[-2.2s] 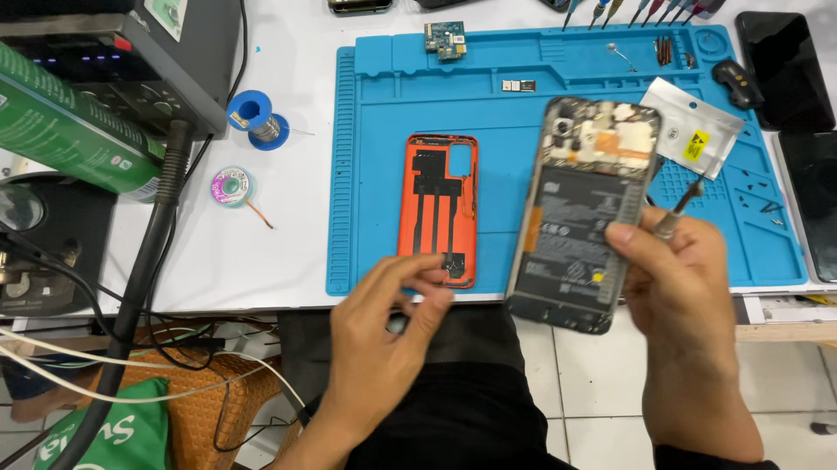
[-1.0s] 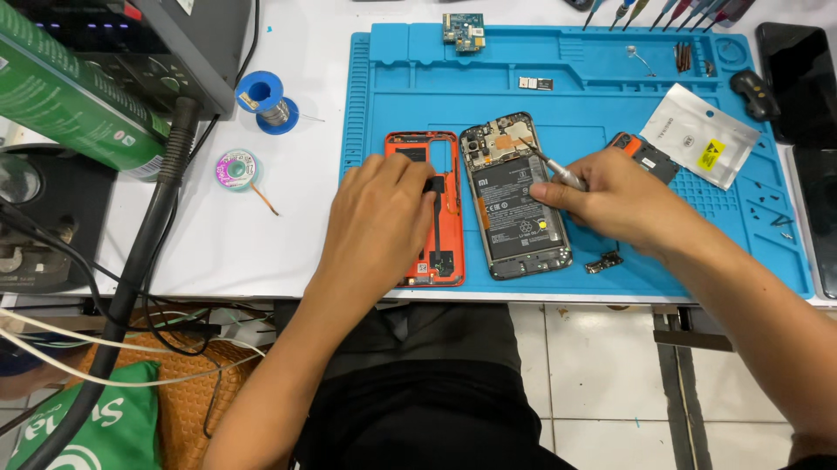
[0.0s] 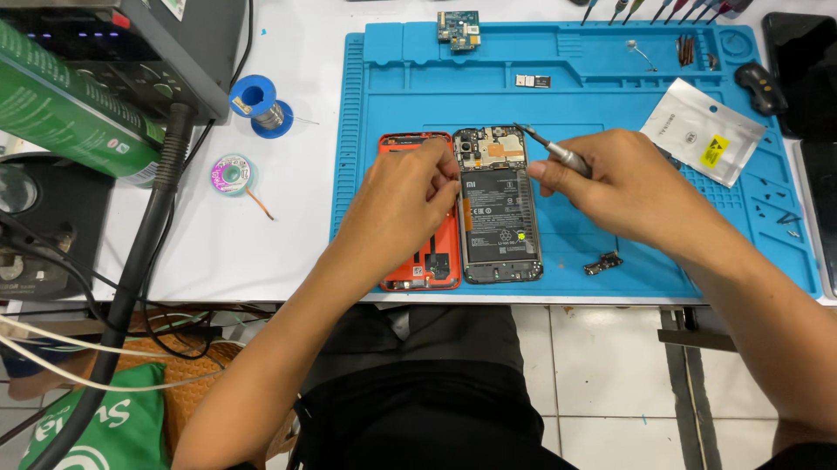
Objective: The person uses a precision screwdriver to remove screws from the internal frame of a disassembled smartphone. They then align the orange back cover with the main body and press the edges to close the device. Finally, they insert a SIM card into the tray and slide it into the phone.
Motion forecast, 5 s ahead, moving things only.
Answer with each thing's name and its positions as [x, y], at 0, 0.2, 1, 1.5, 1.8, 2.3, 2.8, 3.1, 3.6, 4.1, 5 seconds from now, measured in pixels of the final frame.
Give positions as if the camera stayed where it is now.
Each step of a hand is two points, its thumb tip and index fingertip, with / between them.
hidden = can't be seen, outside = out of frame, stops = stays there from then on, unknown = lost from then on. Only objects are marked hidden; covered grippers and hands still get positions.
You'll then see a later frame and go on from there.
silver precision screwdriver: [565, 157] [529, 156] [481, 126] [474, 130] [472, 130] [475, 132] [478, 135] [480, 140] [488, 138] [489, 150] [492, 148]
left hand: [449, 187]/[454, 178] [463, 187]/[460, 172] [451, 176]/[449, 131] [458, 181]/[452, 144] [456, 181]/[452, 145] [457, 193]/[454, 188] [450, 187]/[462, 190] [461, 187]/[461, 195] [460, 183]/[458, 191] [461, 181]/[457, 189] [464, 181]/[466, 178]
right hand: [539, 166]/[548, 200] [487, 177]/[495, 188] [463, 159]/[473, 170] [472, 160]/[488, 175] [466, 159]/[504, 164] [464, 162]/[478, 176] [473, 162]/[474, 177] [475, 160]/[509, 173] [504, 161]/[482, 172] [498, 164]/[477, 177] [507, 162]/[473, 173]

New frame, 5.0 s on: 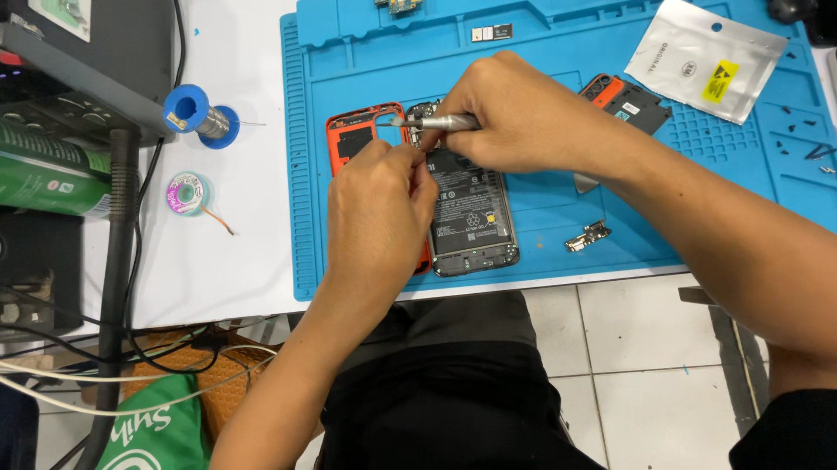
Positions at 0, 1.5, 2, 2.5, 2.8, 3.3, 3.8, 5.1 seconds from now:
silver precision screwdriver: [442, 123] [445, 128] [441, 137] [457, 123] [460, 141] [550, 82] [710, 100] [489, 68]
black inner frame cover with orange camera bezel: [626, 104] [626, 104] [626, 104] [626, 104] [626, 104] [626, 104] [626, 104] [462, 111]
left hand: [417, 164]/[422, 160] [421, 165]/[421, 174] [422, 170]/[422, 176] [382, 186]/[387, 173] [343, 188]/[352, 174] [312, 185]/[323, 176] [316, 191]/[328, 176] [414, 87]/[422, 98]
right hand: [461, 136]/[428, 154] [471, 137]/[466, 164] [475, 135]/[439, 153] [462, 129]/[415, 151] [481, 139]/[422, 148] [507, 72]/[458, 66] [656, 113]/[665, 84] [451, 99]/[437, 51]

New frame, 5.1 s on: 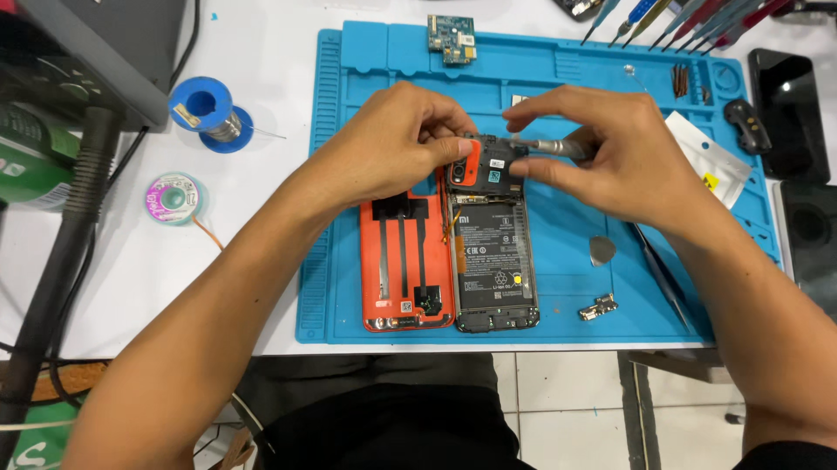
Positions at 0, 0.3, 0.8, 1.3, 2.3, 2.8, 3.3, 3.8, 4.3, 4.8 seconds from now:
silver precision screwdriver: [557, 148] [548, 132] [536, 133] [527, 135] [535, 151] [540, 147] [530, 127] [525, 132] [527, 143] [520, 151]
left hand: [473, 144]/[473, 155] [476, 148]/[480, 152] [438, 126]/[445, 128] [460, 158]/[451, 147] [462, 162]/[469, 143] [479, 203]/[476, 150] [468, 178]/[475, 152] [465, 175]/[461, 151] [466, 177]/[473, 155] [460, 159]/[460, 112]
right hand: [513, 165]/[506, 118] [512, 155]/[508, 137] [505, 155]/[506, 156] [493, 159]/[501, 148] [511, 182]/[498, 154] [508, 190]/[498, 155] [499, 157]/[502, 148] [494, 160]/[502, 153] [502, 170]/[517, 166] [490, 175]/[516, 169]

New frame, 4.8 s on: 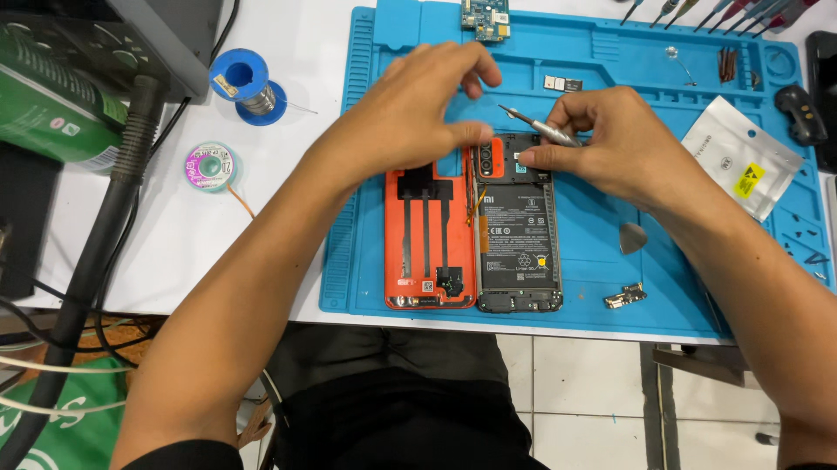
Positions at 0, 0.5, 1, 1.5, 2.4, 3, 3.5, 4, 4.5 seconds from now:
silver precision screwdriver: [553, 133] [573, 118] [596, 103] [591, 99] [602, 114] [588, 135] [577, 135] [583, 125] [582, 117]
left hand: [491, 137]/[494, 89] [503, 135]/[499, 123] [508, 154]/[526, 137] [510, 155]/[523, 141] [512, 160]/[525, 134] [535, 125]/[536, 128] [528, 109]/[519, 127] [530, 93]/[498, 123] [538, 96]/[515, 121]
right hand: [520, 156]/[547, 152] [520, 158]/[581, 153] [538, 141]/[607, 148] [540, 140]/[609, 129] [588, 144]/[573, 142] [598, 146]/[569, 163] [586, 148]/[552, 142] [592, 137]/[564, 121] [589, 122]/[564, 123]

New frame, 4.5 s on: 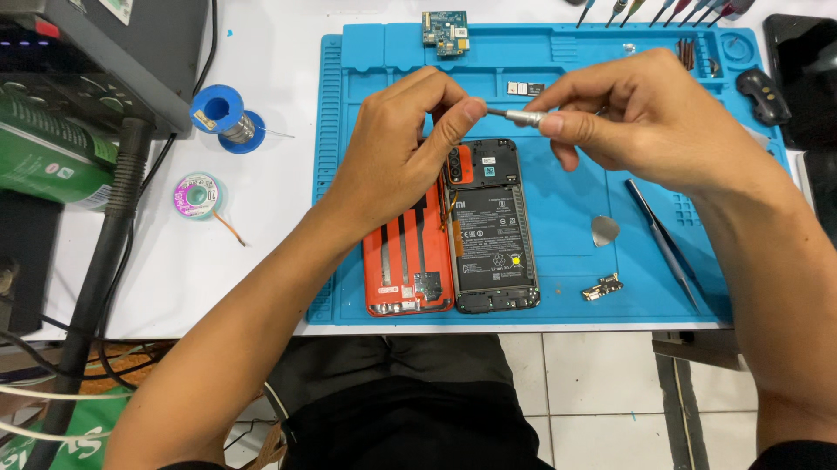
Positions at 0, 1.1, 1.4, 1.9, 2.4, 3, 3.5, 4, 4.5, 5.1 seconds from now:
silver precision screwdriver: [531, 119] [571, 146] [566, 145] [562, 150] [570, 145] [571, 147] [486, 281] [482, 282] [596, 206] [600, 194]
left hand: [479, 104]/[466, 128] [471, 175]/[508, 162] [469, 172]/[508, 162] [467, 175]/[508, 164] [463, 175]/[509, 162] [466, 173]/[508, 166] [465, 157]/[499, 156] [466, 160]/[497, 157] [511, 195]/[520, 188] [508, 156]/[502, 172]
right hand: [537, 123]/[517, 126] [580, 152]/[580, 146] [578, 150]/[578, 150] [561, 157]/[615, 148] [559, 165]/[576, 147] [559, 171]/[576, 150] [527, 302]/[506, 286] [517, 301]/[500, 287] [611, 203]/[600, 197] [613, 198]/[611, 184]

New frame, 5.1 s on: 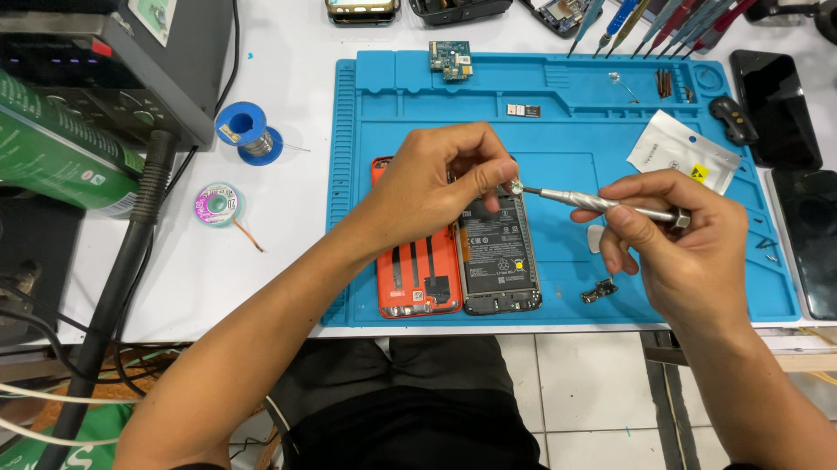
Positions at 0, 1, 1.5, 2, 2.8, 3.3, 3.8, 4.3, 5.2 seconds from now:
silver precision screwdriver: [594, 204] [593, 184] [570, 168] [531, 167] [521, 168] [522, 166] [533, 164] [581, 138] [601, 112]
left hand: [515, 168]/[509, 183] [504, 146]/[500, 166] [473, 169]/[473, 161] [475, 172]/[475, 161] [471, 172]/[471, 160] [474, 172]/[473, 161] [473, 171]/[475, 155] [491, 166]/[497, 171] [486, 145]/[485, 146]
right hand: [605, 207]/[603, 196] [604, 186]/[595, 175] [569, 178]/[558, 176] [521, 165]/[570, 168] [512, 163]/[583, 168] [515, 178]/[534, 164] [518, 187]/[533, 162] [563, 154]/[557, 145] [587, 116]/[597, 104]

